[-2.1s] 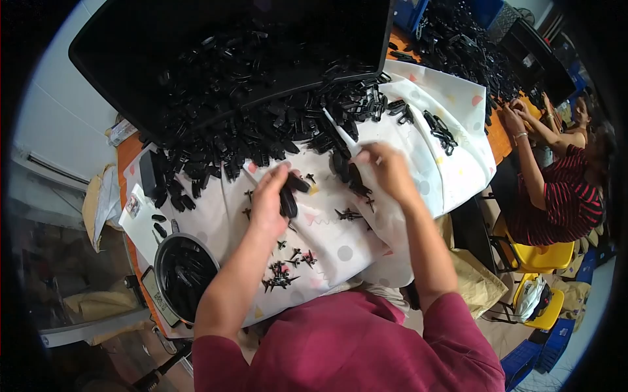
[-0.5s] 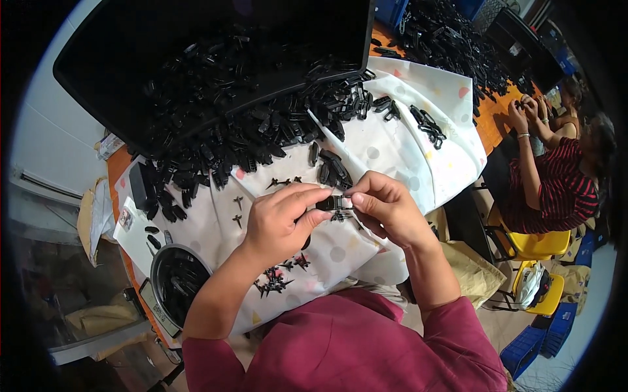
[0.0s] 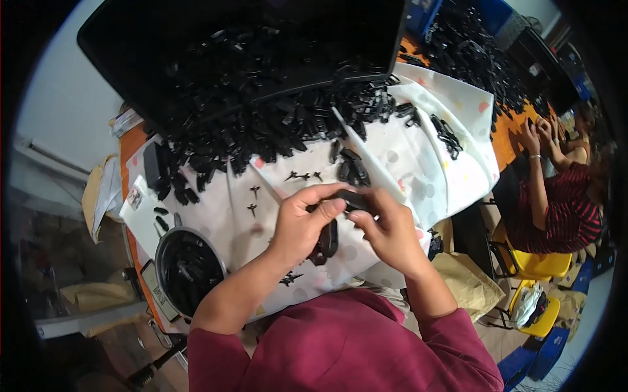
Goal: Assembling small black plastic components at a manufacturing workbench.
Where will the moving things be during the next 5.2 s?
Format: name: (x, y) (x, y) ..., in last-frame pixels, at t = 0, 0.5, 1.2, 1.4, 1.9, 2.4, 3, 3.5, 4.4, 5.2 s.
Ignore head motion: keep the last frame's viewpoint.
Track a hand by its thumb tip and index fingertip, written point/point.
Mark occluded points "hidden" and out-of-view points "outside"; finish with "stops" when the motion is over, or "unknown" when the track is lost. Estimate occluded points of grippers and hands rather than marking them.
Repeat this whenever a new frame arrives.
black plastic clip: (351, 200) (188, 275) hidden hidden hidden hidden hidden hidden hidden hidden
black plastic clip: hidden hidden hidden hidden (319, 162) (330, 184) (336, 200) (352, 199) hidden hidden
black plastic clip: hidden hidden hidden hidden hidden hidden hidden hidden (336, 163) (347, 187)
left hand: (341, 202)/(346, 187) (198, 267)/(189, 258) (332, 156)/(325, 146) (338, 181)/(332, 171) (315, 170)/(314, 165) (324, 198)/(317, 168) (327, 212)/(332, 191) (342, 201)/(345, 188) (328, 170)/(327, 160) (346, 198)/(340, 177)
right hand: (355, 215)/(359, 196) (333, 247)/(332, 222) (405, 137)/(402, 131) (343, 153)/(338, 148) (329, 145)/(330, 141) (351, 182)/(344, 178) (353, 197)/(356, 200) (353, 211)/(355, 198) (396, 130)/(397, 125) (374, 179)/(375, 187)

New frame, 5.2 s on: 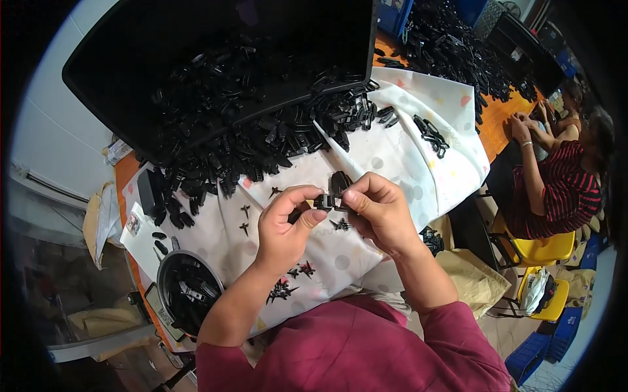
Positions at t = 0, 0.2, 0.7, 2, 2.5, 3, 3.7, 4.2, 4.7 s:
black plastic clip: hidden hidden (311, 234) hidden (304, 198) (312, 200) (322, 204) (324, 214) (327, 225)
black plastic clip: hidden hidden hidden (355, 167) (335, 189) (330, 208) (329, 167) hidden hidden
black plastic clip: hidden hidden hidden (387, 113) (387, 113) (387, 113) (387, 113) (390, 109) (368, 184)
left hand: (325, 212)/(318, 193) (327, 215)/(321, 197) (312, 187)/(321, 182) (324, 189)/(315, 181) (332, 201)/(326, 182) (324, 218)/(320, 198) (310, 160)/(319, 155) (337, 190)/(329, 183) (344, 202)/(342, 186)
right hand: (350, 191)/(352, 199) (343, 199)/(348, 206) (338, 207)/(336, 198) (362, 171)/(356, 163) (349, 187)/(340, 183) (340, 200)/(342, 204) (333, 174)/(336, 174) (387, 129)/(387, 120) (370, 200)/(369, 178)

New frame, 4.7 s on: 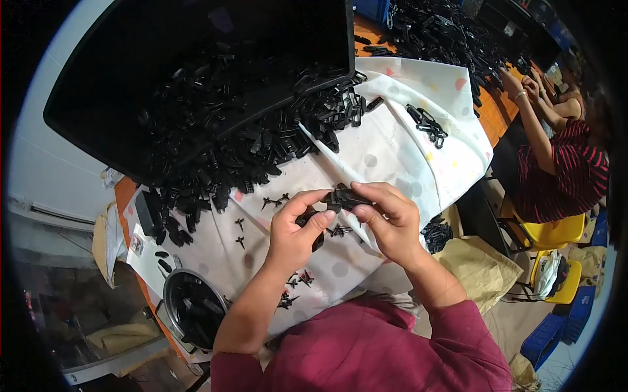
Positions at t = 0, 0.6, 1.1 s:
black plastic clip: (316, 238) (320, 248) (331, 239)
black plastic clip: (347, 199) (323, 214) (350, 204)
right hand: (358, 208)/(354, 186) (345, 226)/(340, 206) (354, 215)/(352, 199)

